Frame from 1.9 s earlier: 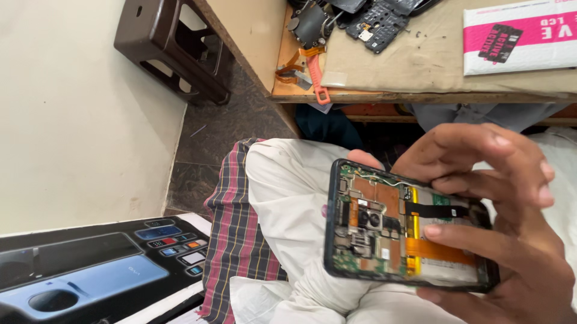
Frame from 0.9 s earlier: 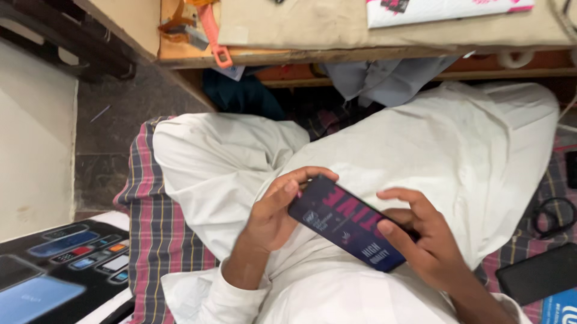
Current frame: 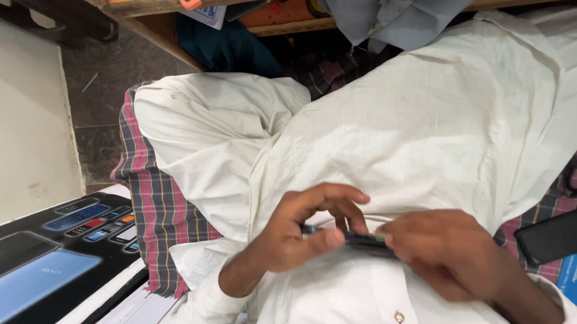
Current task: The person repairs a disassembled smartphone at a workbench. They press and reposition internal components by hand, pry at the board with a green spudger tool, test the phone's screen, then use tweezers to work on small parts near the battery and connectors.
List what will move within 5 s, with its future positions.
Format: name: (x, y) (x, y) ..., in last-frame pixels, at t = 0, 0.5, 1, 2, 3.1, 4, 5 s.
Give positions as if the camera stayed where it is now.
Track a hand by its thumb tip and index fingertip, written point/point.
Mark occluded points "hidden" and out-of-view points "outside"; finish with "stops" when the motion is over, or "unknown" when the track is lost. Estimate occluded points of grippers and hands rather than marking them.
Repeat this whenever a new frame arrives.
opened black smartphone: (353, 241) (363, 229) (365, 232) (368, 232) (394, 220) (392, 155) (405, 105)
left hand: (339, 236)/(358, 202) (327, 175)/(339, 176) (334, 175)/(345, 181) (343, 173)/(351, 180) (432, 172)/(427, 167) (357, 177)/(369, 144) (396, 158)/(385, 117)
right hand: (407, 258)/(396, 238) (414, 216)/(374, 203) (427, 231)/(378, 206) (426, 238)/(382, 203) (436, 207)/(353, 206) (385, 194)/(402, 130) (398, 145)/(443, 91)

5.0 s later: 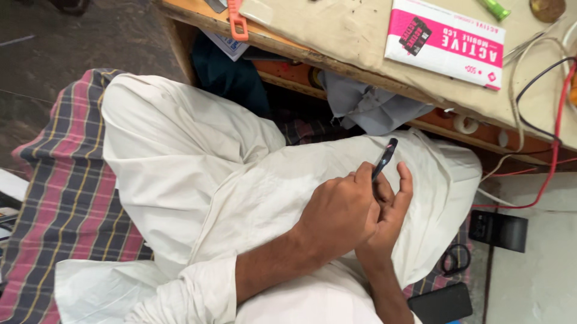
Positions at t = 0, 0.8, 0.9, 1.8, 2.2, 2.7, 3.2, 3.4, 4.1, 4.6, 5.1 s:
opened black smartphone: (380, 167) (364, 261) (365, 260) (366, 290) (368, 284) (369, 289) (369, 284) (369, 284) (407, 226) outside outside
left hand: (370, 202)/(366, 170) (384, 196)/(372, 238) (386, 195)/(372, 237) (409, 241)/(384, 261) (407, 235)/(383, 254) (411, 243)/(386, 262) (406, 235)/(383, 257) (405, 235)/(381, 256) (405, 246)/(414, 234) (461, 10)/outside (439, 43)/(466, 11)
right hand: (368, 194)/(403, 165) (403, 255)/(332, 247) (400, 250)/(333, 242) (404, 294)/(343, 260) (404, 290)/(342, 257) (403, 296)/(343, 259) (408, 286)/(342, 258) (408, 286)/(344, 256) (418, 259)/(395, 199) (498, 32)/outside (528, 24)/(545, 18)

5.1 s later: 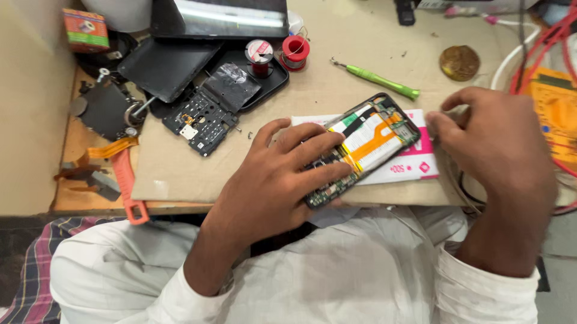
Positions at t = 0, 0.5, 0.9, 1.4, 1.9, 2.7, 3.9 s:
opened black smartphone: (356, 150) (347, 130) (343, 131) (350, 135) (347, 134) (351, 132) (354, 131)
metal tweezers with wrapped handle: (455, 115) (455, 115) (519, 178) (454, 146) (422, 159) stops
left hand: (332, 198)/(344, 170) (332, 188)/(334, 149) (332, 190)/(339, 162) (336, 191)/(349, 164) (330, 189)/(346, 158) (337, 186)/(351, 156) (341, 182)/(352, 154)
right hand: (434, 122)/(451, 108) (462, 131)/(473, 119) (513, 182)/(514, 177) (458, 159)/(456, 143) (396, 160)/(405, 161) (398, 157)/(404, 158) (403, 160)/(408, 162)

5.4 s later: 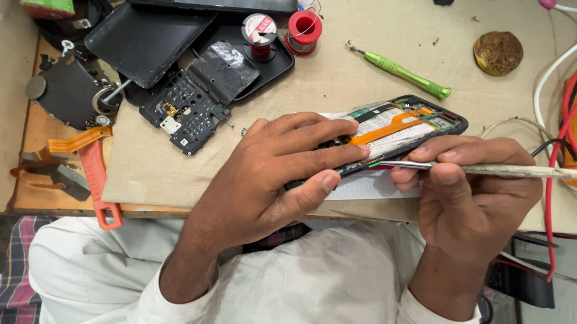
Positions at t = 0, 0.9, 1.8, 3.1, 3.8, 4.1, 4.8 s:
opened black smartphone: (374, 140) (384, 109) (384, 107) (389, 124) (392, 101) (384, 142) (382, 155)
metal tweezers with wrapped handle: (482, 169) (438, 218) (427, 219) (463, 234) (441, 202) (513, 236) (488, 244)
small green side button: (373, 165) (385, 125) (383, 122) (393, 145) (385, 114) (397, 167) hidden
left hand: (335, 178)/(362, 153) (333, 128)/(357, 117) (329, 127)/(357, 115) (349, 162)/(370, 135) (325, 122)/(354, 109) (367, 201)/(378, 158) (361, 225)/(377, 179)
right hand: (449, 163)/(447, 161) (401, 178)/(428, 179) (389, 181)/(419, 177) (409, 184)/(443, 189) (397, 152)/(437, 154) (447, 196)/(461, 177) (414, 213)/(413, 199)

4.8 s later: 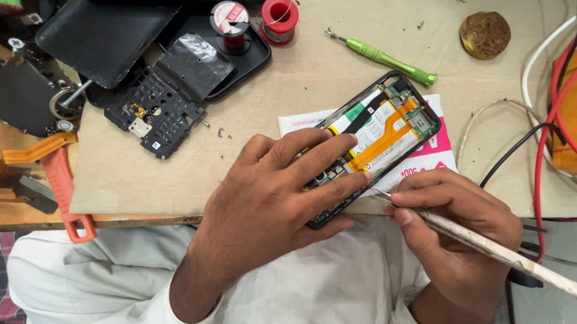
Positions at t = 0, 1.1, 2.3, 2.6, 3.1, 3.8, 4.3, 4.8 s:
opened black smartphone: (365, 151) (357, 149) (361, 139) (362, 137) (361, 135) (354, 135) stops
metal tweezers with wrapped handle: (478, 241) (470, 207) (463, 170) (487, 194) (435, 166) (523, 140) (457, 175) (440, 177)
small green side button: hidden hidden (375, 171) (375, 171) (375, 167) (426, 139) stops
left hand: (347, 226)/(361, 177) (345, 221)/(356, 178) (358, 210)/(361, 165) (358, 206)/(361, 158) (355, 204)/(357, 154) (348, 200)/(356, 158) (355, 197)/(358, 148) (352, 198)/(356, 150)
right hand: (401, 210)/(400, 196) (406, 200)/(402, 190) (436, 151)/(454, 137) (454, 163)/(455, 152) (369, 163)/(384, 163) (502, 163)/(510, 145) (456, 181)/(450, 168) (440, 184)/(433, 175)

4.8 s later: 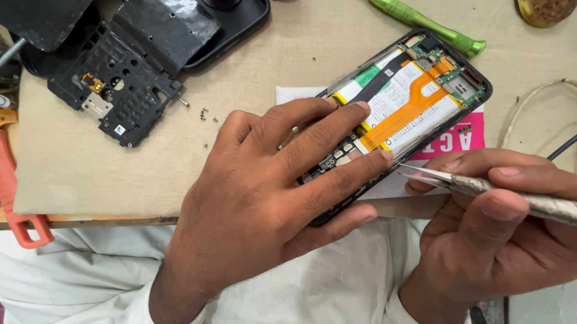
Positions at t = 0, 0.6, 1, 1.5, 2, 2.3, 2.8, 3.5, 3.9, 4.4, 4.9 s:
metal tweezers with wrapped handle: (500, 193) (491, 192) (486, 191) (483, 190) (482, 189) (482, 189) (480, 195) (479, 197) (479, 199) (487, 204) (494, 207)
left hand: (376, 214)/(386, 151) (359, 208)/(374, 157) (360, 206)/(375, 156) (360, 208)/(375, 156) (361, 208)/(375, 156) (360, 209)/(375, 157) (362, 208)/(374, 159) (361, 206)/(373, 160) (362, 210)/(373, 161) (364, 207)/(377, 161) (369, 211)/(383, 163)
right hand: (508, 208)/(484, 186) (496, 199)/(475, 191) (486, 196)/(473, 189) (479, 191)/(470, 186) (471, 189)/(468, 182) (471, 187)/(468, 181) (466, 188)/(468, 182) (462, 185)/(467, 178) (461, 184)/(471, 177) (461, 186)/(476, 177) (461, 186)/(478, 178)

